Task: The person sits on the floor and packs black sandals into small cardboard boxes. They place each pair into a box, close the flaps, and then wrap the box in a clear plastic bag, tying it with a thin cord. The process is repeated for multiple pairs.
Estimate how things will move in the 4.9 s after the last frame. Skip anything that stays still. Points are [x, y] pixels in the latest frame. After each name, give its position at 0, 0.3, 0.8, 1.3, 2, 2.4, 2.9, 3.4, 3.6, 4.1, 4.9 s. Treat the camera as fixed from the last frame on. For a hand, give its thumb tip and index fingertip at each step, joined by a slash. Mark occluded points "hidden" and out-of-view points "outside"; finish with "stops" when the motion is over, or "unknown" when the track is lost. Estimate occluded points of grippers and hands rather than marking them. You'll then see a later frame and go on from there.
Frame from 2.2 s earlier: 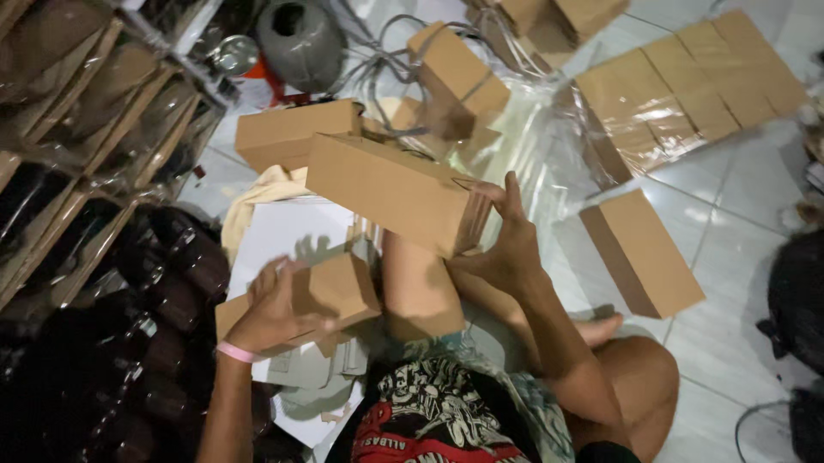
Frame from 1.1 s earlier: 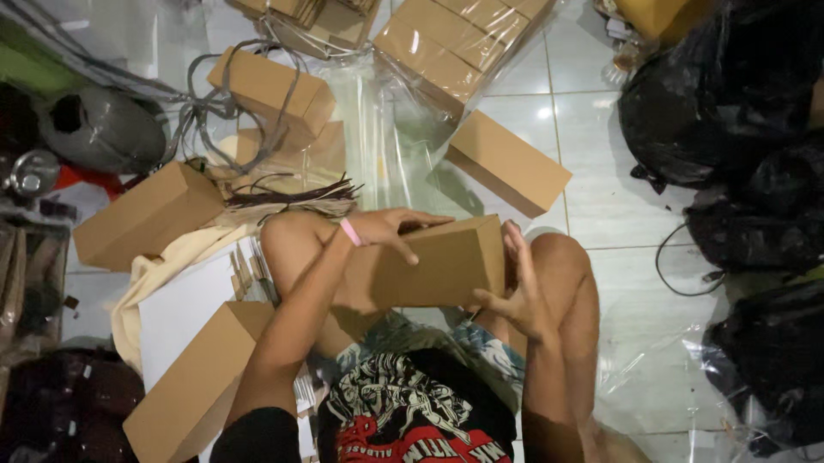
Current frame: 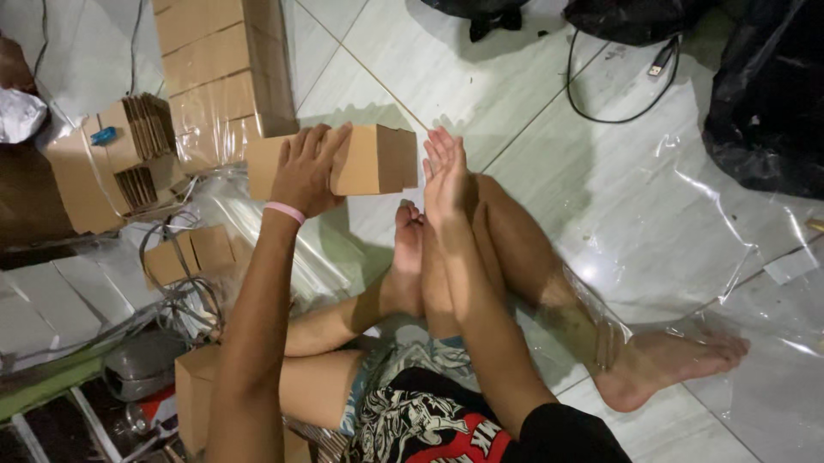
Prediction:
closed brown cardboard shoe box: [332, 159] [329, 158] [315, 148] stops
open cardboard shoe box: [208, 391] [208, 391] [208, 391] [211, 386] [200, 394] [251, 318] [309, 282] [319, 274] [310, 271] [316, 279] [321, 280]
black strapped sandal: hidden hidden hidden hidden [168, 385] [238, 330] [290, 285] [289, 275] [285, 274] [305, 271] [313, 292]
left hand: [340, 195]/[347, 124] [357, 214]/[339, 141] outside [214, 380]/[156, 378] [209, 403]/[173, 410] [283, 342]/[263, 329] [306, 335]/[279, 315] [278, 337]/[253, 336] [275, 343]/[237, 334] [262, 309]/[252, 291] [297, 294]/[292, 271]
right hand: [463, 133]/[435, 118] [406, 142]/[407, 122] [358, 161]/[368, 137] [350, 319]/[327, 312] [348, 307]/[328, 301] [285, 308]/[280, 266] [343, 265]/[354, 245] [357, 226]/[365, 201] [361, 232]/[358, 201] [349, 270]/[324, 224] [365, 267]/[337, 220]

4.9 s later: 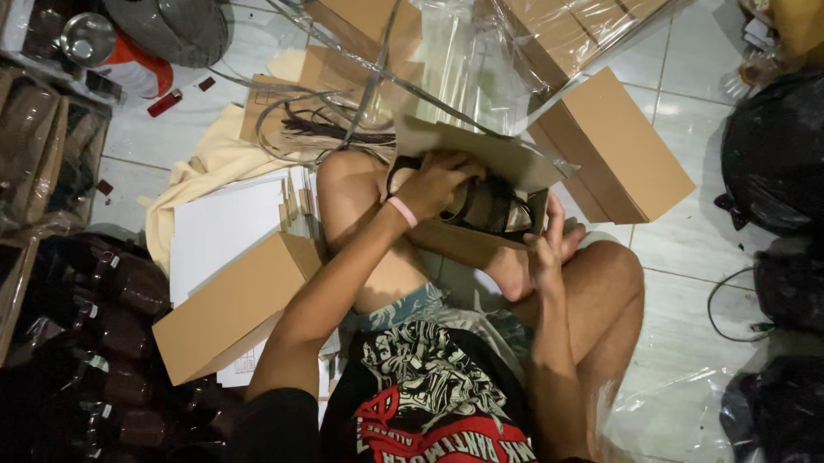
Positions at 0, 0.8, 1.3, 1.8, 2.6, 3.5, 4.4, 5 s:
open cardboard shoe box: [471, 199] [461, 204] [457, 207] [474, 215] [498, 149] [494, 157] stops
closed brown cardboard shoe box: [364, 23] [364, 23] [364, 23] [364, 23] [364, 23] outside [648, 120] [649, 132]
black strapped sandal: [463, 201] [461, 198] [456, 203] [471, 214] [486, 152] [490, 158] stops
long grey plastic cord: [367, 84] [367, 84] [377, 74] [351, 52] [194, 138] [182, 121] stops
left hand: [450, 186]/[480, 173] [392, 169]/[391, 154] [535, 193]/[534, 176] outside [37, 124]/[48, 131] [423, 26]/[432, 0] [686, 170]/[763, 148] [565, 132]/[604, 71]
right hand: [530, 240]/[549, 190] [529, 241]/[548, 195] [529, 235]/[551, 186] [537, 246]/[554, 193] [532, 209]/[559, 185] [542, 238]/[569, 222] [594, 243]/[608, 238] [672, 223]/[691, 206]

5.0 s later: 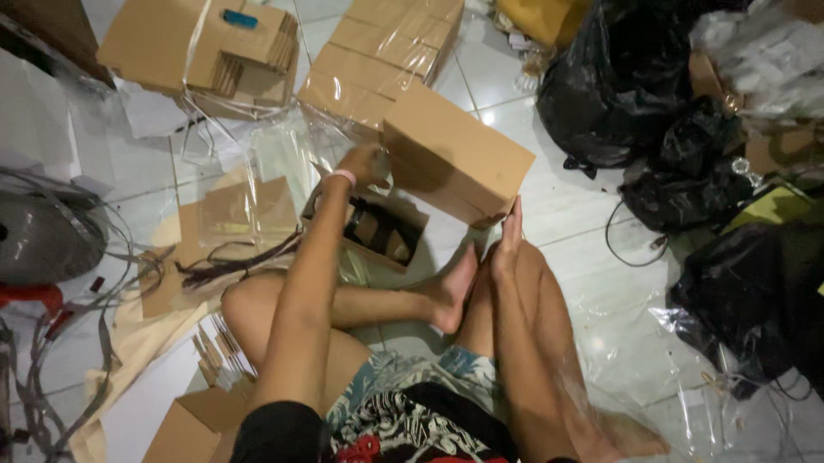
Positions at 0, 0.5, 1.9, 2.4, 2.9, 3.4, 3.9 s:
closed brown cardboard shoe box: [203, 427] [203, 427] [186, 416] [476, 119] [470, 90] stops
open cardboard shoe box: [368, 226] [368, 226] [368, 226] [368, 226] [368, 226] [363, 225] [508, 104]
black strapped sandal: [371, 228] [371, 228] [371, 228] [371, 228] [371, 228] [361, 228] [502, 94]
left hand: [400, 180]/[401, 126] [397, 147]/[405, 127] outside/[142, 444] [403, 80]/[402, 70] [370, 249]/[357, 208] [355, 258]/[363, 244] [465, 123]/[487, 122]
right hand: [511, 208]/[522, 187] [501, 203]/[516, 188] [307, 404]/[287, 313] [501, 196]/[570, 145] [488, 248]/[509, 226] [479, 264]/[483, 250] [576, 196]/[606, 158]

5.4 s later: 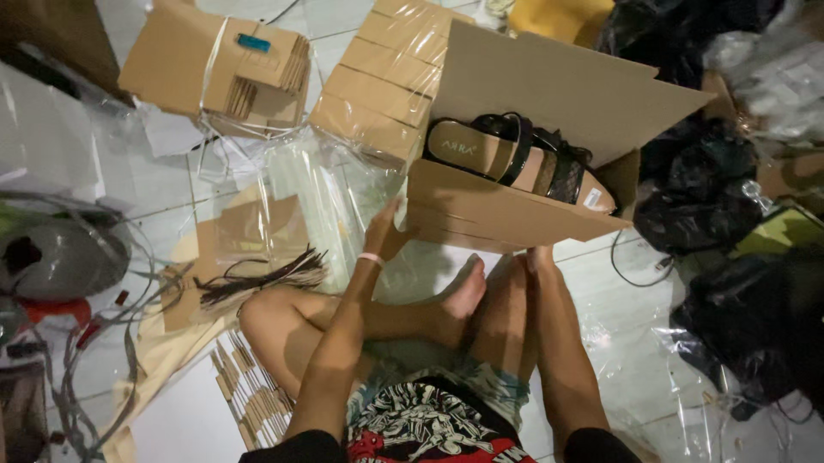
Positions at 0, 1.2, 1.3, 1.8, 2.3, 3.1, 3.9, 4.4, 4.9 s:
open cardboard shoe box: [528, 174] [528, 174] [528, 174] [519, 157] [520, 153] [510, 151] [520, 159] stops
black strapped sandal: [519, 162] [519, 162] [519, 162] [513, 145] [515, 143] [514, 152] stops
clear plastic bag: [669, 392] [669, 392] [669, 392] [669, 392] [669, 392] [669, 392] [674, 439] [594, 424] outside
left hand: [426, 223]/[410, 196] [432, 206]/[411, 176] [432, 207]/[411, 172] [440, 190]/[417, 144] [428, 181]/[398, 129] [466, 94]/[460, 48] [397, 29]/[401, 40] [518, 369]/[551, 363] [456, 351]/[467, 352]
right hand: [533, 198]/[520, 197] [568, 178]/[549, 172] [572, 178]/[553, 174] [637, 172]/[598, 153] [612, 199]/[613, 156] [573, 205]/[580, 189] [544, 388]/[586, 373] [601, 393]/[595, 380] [690, 439]/[651, 393]

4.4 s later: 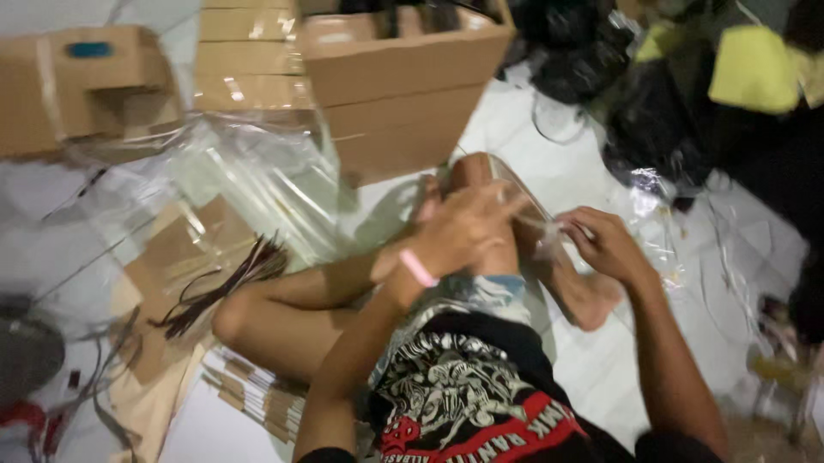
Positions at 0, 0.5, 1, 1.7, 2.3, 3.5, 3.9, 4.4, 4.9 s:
clear plastic bag: [566, 231] [553, 219] [418, 279] [476, 287] [457, 208] [424, 209] [428, 181] [415, 82] [414, 57]
left hand: [490, 232]/[513, 208] [421, 204]/[430, 197] [301, 339]/[303, 325] [443, 227]/[454, 187] [433, 163]/[406, 161] [355, 231]/[345, 233] [323, 203]/[324, 203] [297, 40]/[292, 37] outside
right hand: [566, 228]/[557, 220] [638, 186]/[595, 166] [580, 168]/[557, 187] [509, 201]/[504, 193] [477, 155]/[446, 110] [472, 210]/[501, 182] [523, 137]/[518, 136] [504, 4]/[511, 22] outside

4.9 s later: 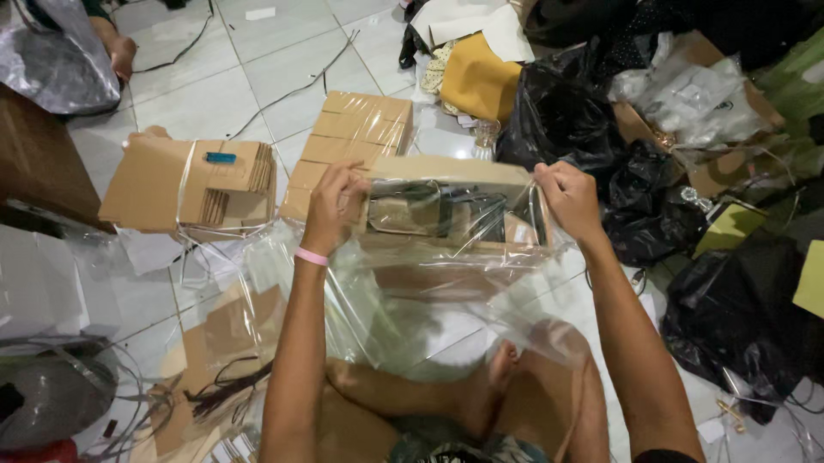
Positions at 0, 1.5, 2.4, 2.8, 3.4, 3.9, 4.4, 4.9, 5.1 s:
closed brown cardboard shoe box: [440, 286] [440, 286] [448, 291] [451, 292] [453, 290] [438, 290] [424, 307] stops
closed brown cardboard shoe box: [448, 264] [448, 264] [456, 272] [461, 274] [454, 215] hidden hidden hidden hidden
open cardboard shoe box: [453, 219] [453, 219] [461, 228] [465, 229] [454, 178] hidden hidden hidden hidden
closed brown cardboard shoe box: [444, 275] [444, 275] [452, 282] [455, 283] [452, 253] hidden hidden hidden hidden
closed brown cardboard shoe box: [436, 296] [436, 296] [444, 298] [444, 300] [449, 330] [449, 270] [417, 309] stops
clear plastic bag: [457, 251] [462, 249] [462, 257] [465, 258] [455, 256] [444, 283] [436, 304] [415, 318] [415, 338]
left hand: [366, 177]/[365, 181] [372, 219]/[366, 208] [392, 276]/[385, 275] [400, 297]/[392, 297] [409, 336]/[395, 325] [371, 229]/[369, 220] [402, 311]/[391, 307] [410, 340]/[405, 329] [432, 364]/[395, 361]
right hand: [535, 169]/[531, 181] [502, 234]/[499, 231] [496, 254]/[500, 246] [497, 255]/[483, 249] [476, 345]/[498, 345] [530, 298]/[537, 309] [541, 275]/[527, 316] [430, 286]/[430, 278] [437, 331]/[438, 310]

